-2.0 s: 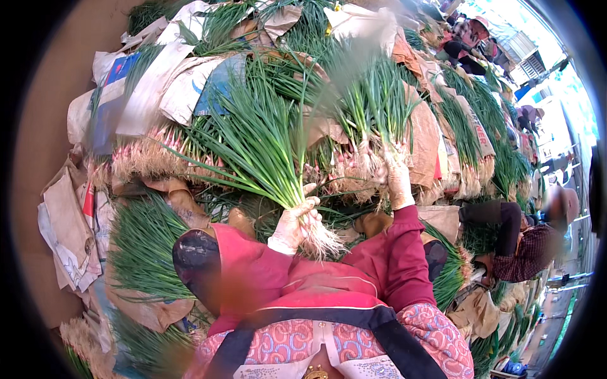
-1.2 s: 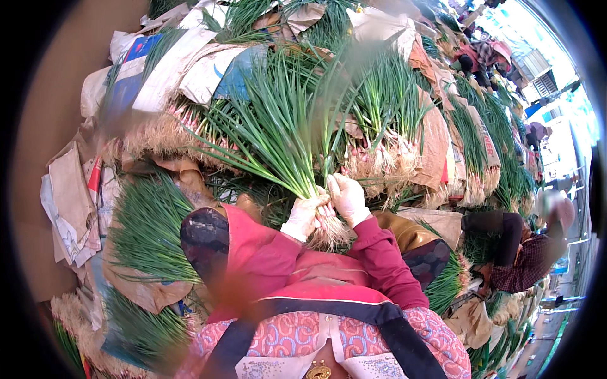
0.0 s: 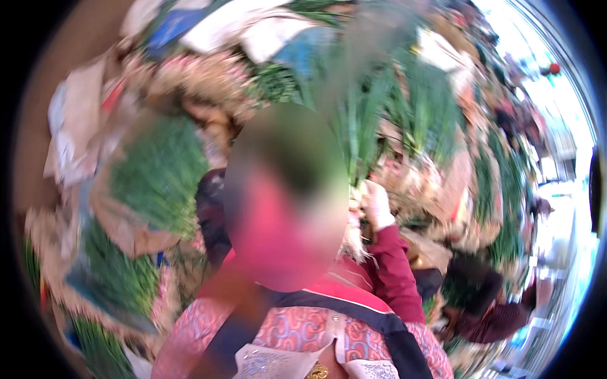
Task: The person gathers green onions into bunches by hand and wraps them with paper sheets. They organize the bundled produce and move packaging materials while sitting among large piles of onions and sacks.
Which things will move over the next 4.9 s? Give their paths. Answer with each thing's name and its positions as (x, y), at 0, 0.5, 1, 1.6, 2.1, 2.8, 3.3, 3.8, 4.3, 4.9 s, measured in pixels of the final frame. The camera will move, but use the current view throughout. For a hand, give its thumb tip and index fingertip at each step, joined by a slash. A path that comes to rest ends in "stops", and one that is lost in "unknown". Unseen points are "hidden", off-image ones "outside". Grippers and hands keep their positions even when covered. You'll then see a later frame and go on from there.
bunch of green onions: (353, 152) (330, 151) (333, 148) (335, 157) (332, 154) (336, 152) (339, 148) (338, 155) stops
left hand: (356, 207)/(358, 202) (356, 199)/(360, 187) (357, 200)/(361, 189) (356, 201)/(355, 195) (353, 202)/(351, 196) (353, 201)/(352, 193) (356, 194)/(362, 186) (356, 199)/(360, 194) (346, 200)/(350, 195) (348, 197)/(349, 192)
right hand: (358, 189)/(359, 192) (402, 164)/(405, 158) (423, 168)/(422, 165) (367, 192)/(358, 199) (364, 184)/(353, 178) (373, 166)/(369, 164) (409, 166)/(411, 168) (368, 206)/(362, 205) (358, 180)/(356, 187) (363, 179)/(359, 191)

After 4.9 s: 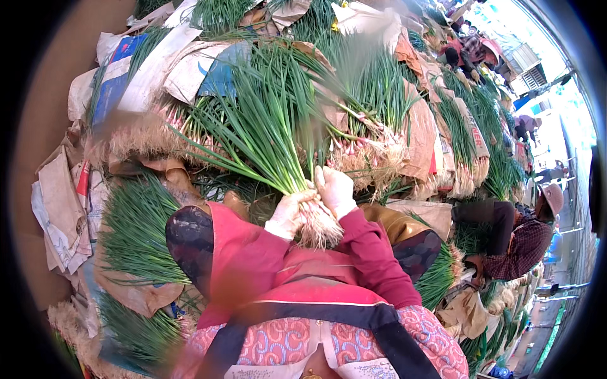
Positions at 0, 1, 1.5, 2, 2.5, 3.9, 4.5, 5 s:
bunch of green onions: (280, 156) (271, 160) (272, 160) (281, 160) (275, 158) (231, 154) (208, 157) (231, 154)
left hand: (309, 191)/(309, 186) (311, 193)/(314, 187) (309, 197)/(314, 191) (313, 198)/(318, 196) (314, 190)/(318, 179) (260, 186)/(259, 170) (241, 206)/(238, 189) (261, 192)/(264, 173)
right hand: (315, 168)/(318, 180) (336, 178)/(341, 180) (311, 172)/(302, 177) (314, 173)/(320, 182) (337, 133)/(345, 127) (307, 173)/(311, 164) (257, 141)/(264, 137) (296, 156)/(309, 148)

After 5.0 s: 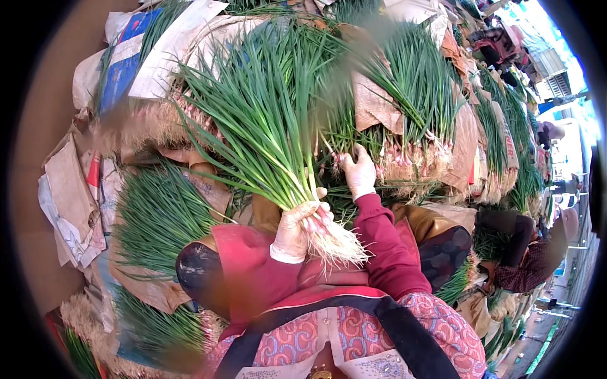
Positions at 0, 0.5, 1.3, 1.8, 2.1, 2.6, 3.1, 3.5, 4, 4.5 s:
bunch of green onions: (275, 156) (264, 154) (256, 158) (268, 156) (269, 153) (266, 157) (266, 159) (268, 157) (305, 153) (312, 153)
left hand: (310, 205)/(312, 178) (304, 204)/(305, 172) (296, 201)/(298, 176) (311, 198)/(309, 179) (309, 195)/(308, 177) (302, 201)/(302, 170) (303, 200)/(303, 171) (306, 202)/(305, 173) (345, 215)/(345, 182) (348, 202)/(347, 179)
right hand: (340, 154)/(353, 144) (324, 133)/(327, 129) (313, 137)/(320, 141) (331, 193)/(327, 194) (339, 150)/(341, 149) (319, 136)/(311, 142) (344, 135)/(340, 132) (351, 143)/(354, 133) (414, 134)/(419, 136) (395, 149)/(392, 149)

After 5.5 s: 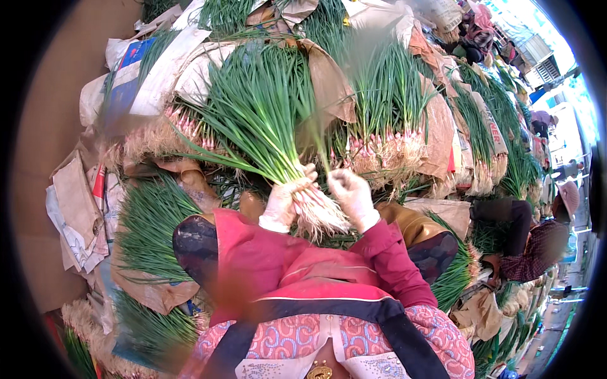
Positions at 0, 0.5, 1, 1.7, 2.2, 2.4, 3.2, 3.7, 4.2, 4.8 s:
bunch of green onions: (268, 144) (273, 153) (267, 150) (267, 150) (271, 153) (272, 150) (265, 152) (266, 155) (270, 159) (267, 161)
left hand: (303, 180)/(303, 167) (305, 196)/(306, 186) (298, 191)/(301, 171) (300, 191)/(302, 172) (305, 192)/(306, 175) (310, 191)/(312, 178) (302, 194)/(304, 178) (300, 196)/(304, 183) (306, 199)/(310, 195) (300, 199)/(301, 186)
right hand: (330, 180)/(328, 178) (307, 168)/(309, 177) (356, 141)/(364, 139) (357, 141)/(352, 145) (351, 149)/(345, 152) (324, 176)/(323, 178) (312, 161)/(305, 171) (320, 185)/(326, 190) (303, 169)/(309, 176) (310, 170)/(313, 182)

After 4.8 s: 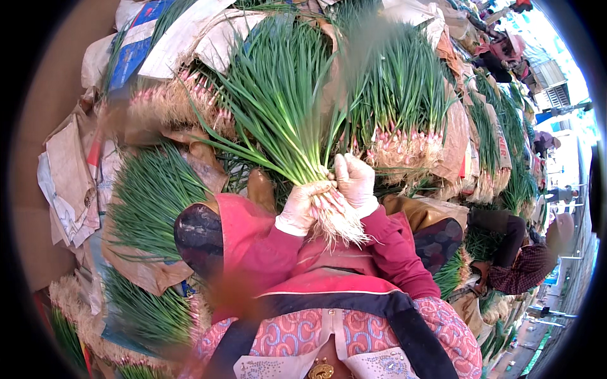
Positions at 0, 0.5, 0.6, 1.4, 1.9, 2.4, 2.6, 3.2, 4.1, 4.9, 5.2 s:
bunch of green onions: (294, 142) (288, 139) (290, 137) (299, 139) (296, 137) (302, 140) (298, 139) (284, 133) (284, 133) (291, 131) (295, 138)
left hand: (326, 186)/(327, 173) (323, 186)/(327, 165) (323, 182)/(327, 161) (335, 184)/(338, 172) (330, 179)/(335, 168) (335, 186)/(340, 175) (333, 185)/(337, 172) (317, 182)/(321, 165) (324, 179)/(326, 166) (328, 177)/(335, 163) (335, 181)/(338, 171)
right hand: (338, 158)/(339, 170) (363, 164)/(360, 173) (342, 190)/(347, 193) (349, 194)/(349, 194) (373, 204)/(376, 205) (340, 165)/(338, 171) (339, 174)/(342, 175) (338, 128)/(339, 131) (364, 132)/(370, 137) (388, 127)/(394, 131) (350, 155)/(348, 160)

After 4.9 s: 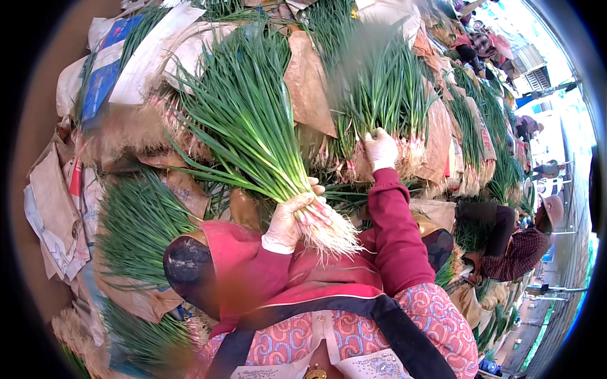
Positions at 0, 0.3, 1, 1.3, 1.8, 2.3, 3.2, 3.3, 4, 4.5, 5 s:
right hand: (367, 135)/(373, 137) (330, 170)/(328, 175) (333, 190)/(336, 185) (369, 133)/(376, 135) (320, 141)/(319, 138) (366, 133)/(369, 133) (316, 169)/(310, 179) (317, 169)/(312, 178) (346, 156)/(347, 155) (356, 142)/(354, 146) (320, 171)/(318, 173)

